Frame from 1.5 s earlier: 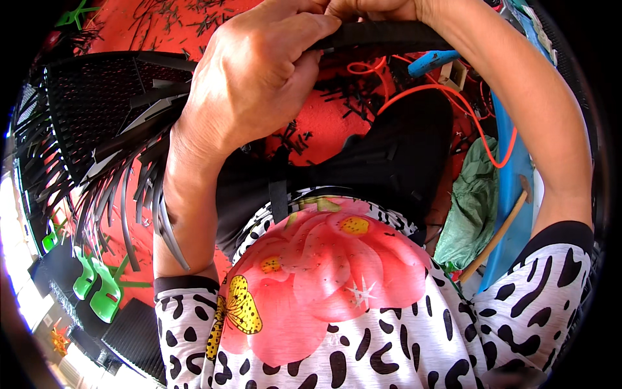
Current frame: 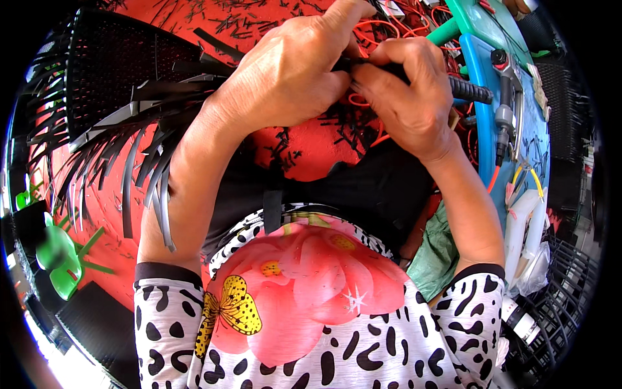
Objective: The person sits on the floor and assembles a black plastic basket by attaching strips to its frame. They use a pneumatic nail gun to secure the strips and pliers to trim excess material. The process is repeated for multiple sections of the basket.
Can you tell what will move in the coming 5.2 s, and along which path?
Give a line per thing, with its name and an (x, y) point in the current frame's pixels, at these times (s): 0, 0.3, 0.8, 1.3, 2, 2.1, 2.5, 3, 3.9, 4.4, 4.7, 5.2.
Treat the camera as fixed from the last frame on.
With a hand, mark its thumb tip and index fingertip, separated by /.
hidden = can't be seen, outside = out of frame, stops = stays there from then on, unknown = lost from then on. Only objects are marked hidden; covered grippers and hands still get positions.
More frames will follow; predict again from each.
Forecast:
black woven plastic basket: (185, 83) (181, 92) (193, 99) (198, 92) (204, 89) (205, 89) (203, 90) (211, 86) (269, 107) (277, 103) (221, 94) (197, 95)
left hand: (333, 77)/(355, 6) (338, 65)/(352, 49) (340, 85)/(353, 11) (344, 76)/(365, 17) (341, 86)/(355, 63) (343, 85)/(363, 57) (345, 75)/(362, 56) (347, 85)/(360, 66) (345, 170)/(354, 149) (343, 162)/(355, 140) (334, 123)/(355, 103) (325, 103)/(366, 53)
right hand: (363, 84)/(358, 72) (376, 92)/(376, 83) (374, 64)/(375, 57) (368, 54)/(379, 49) (353, 55)/(357, 47) (352, 53)/(356, 44) (357, 48)/(354, 36) (368, 85)/(371, 55) (375, 171)/(387, 135) (381, 159)/(387, 137) (368, 124)/(391, 113) (358, 103)/(380, 76)

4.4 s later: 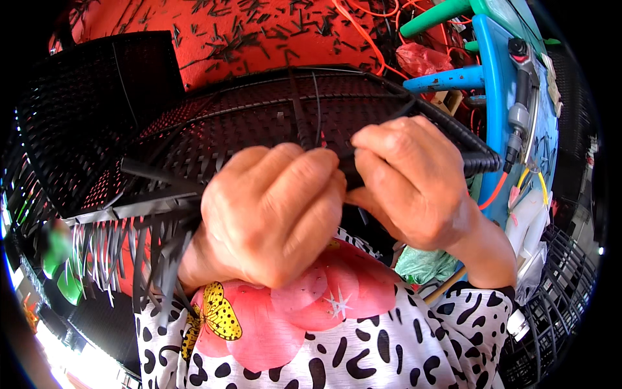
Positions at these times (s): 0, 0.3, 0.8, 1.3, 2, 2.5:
black woven plastic basket: (228, 131) (153, 147) (130, 153) (129, 135) (129, 90) (123, 101)
pneumatic nail gun: (522, 97) (522, 97) (522, 97) (522, 97) (515, 96) (544, 118)
left hand: (315, 197)/(327, 179) (302, 152)/(325, 133) (289, 124)/(342, 57) (292, 103)/(342, 35) (284, 76)/(322, 0) (303, 66)/outside
right hand: (363, 191)/(371, 167) (348, 149)/(378, 137) (333, 124)/(362, 94) (327, 94)/(338, 43) (509, 74)/(520, 86) (530, 103)/(538, 107)

